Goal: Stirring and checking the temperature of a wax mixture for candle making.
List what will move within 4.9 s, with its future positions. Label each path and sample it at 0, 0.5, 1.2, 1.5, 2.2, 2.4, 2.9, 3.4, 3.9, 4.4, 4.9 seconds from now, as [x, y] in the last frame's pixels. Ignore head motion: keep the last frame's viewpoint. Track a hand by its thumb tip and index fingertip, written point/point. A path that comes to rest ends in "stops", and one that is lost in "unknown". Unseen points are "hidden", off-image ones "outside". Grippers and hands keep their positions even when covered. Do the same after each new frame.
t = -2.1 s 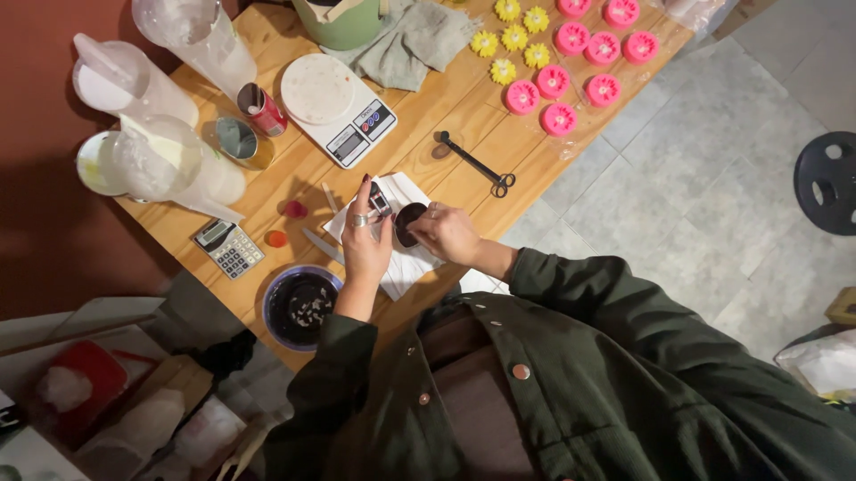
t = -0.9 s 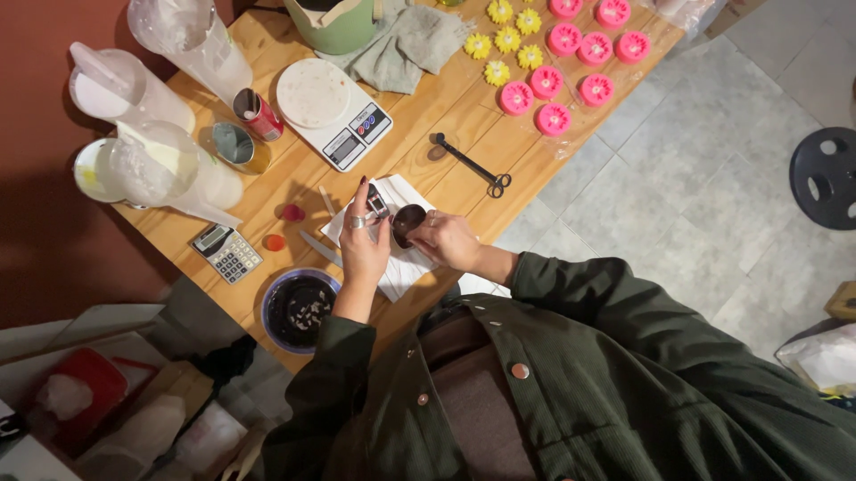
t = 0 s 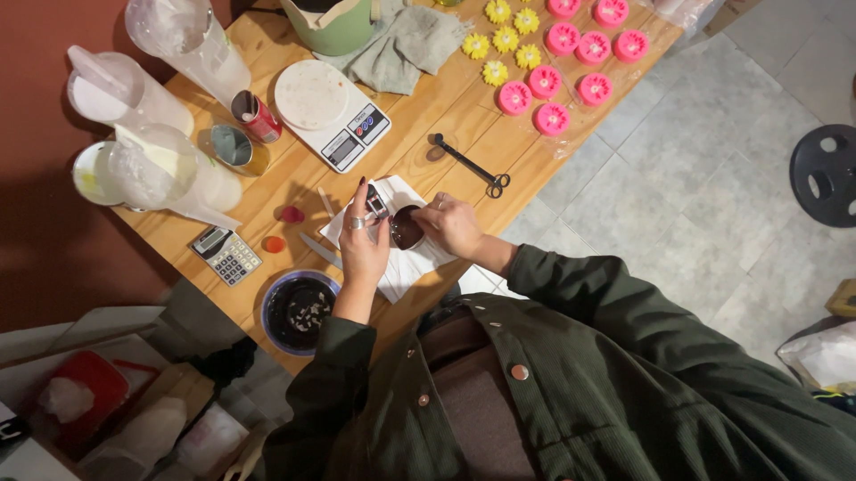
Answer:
thin stirring stick: [411, 218] [408, 228] [409, 218] [401, 225] [406, 236] [407, 222] [404, 232] [407, 232] [403, 225] [408, 221] [410, 216]
right hand: [419, 225]/[414, 217] [414, 235]/[410, 229] [417, 225]/[411, 218] [411, 231]/[404, 224] [414, 241]/[409, 236] [415, 231]/[409, 225] [412, 237]/[406, 231] [415, 238]/[410, 231] [412, 231]/[407, 224] [416, 228]/[410, 221] [417, 223]/[412, 217]

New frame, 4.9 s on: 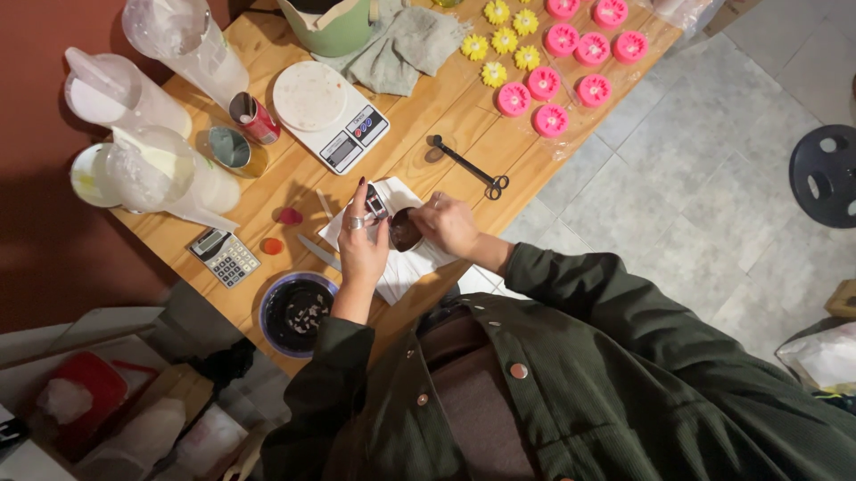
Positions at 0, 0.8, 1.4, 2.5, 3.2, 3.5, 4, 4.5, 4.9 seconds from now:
thin stirring stick: [409, 216] [402, 241] [404, 240] [403, 240] [403, 242] [409, 217] [407, 218] [407, 222] [396, 227]
right hand: [417, 224]/[411, 217] [411, 249]/[404, 243] [411, 244]/[406, 239] [410, 246]/[404, 240] [408, 247]/[404, 242] [416, 226]/[409, 218] [414, 227]/[408, 220] [412, 231]/[406, 224] [402, 231]/[396, 225]

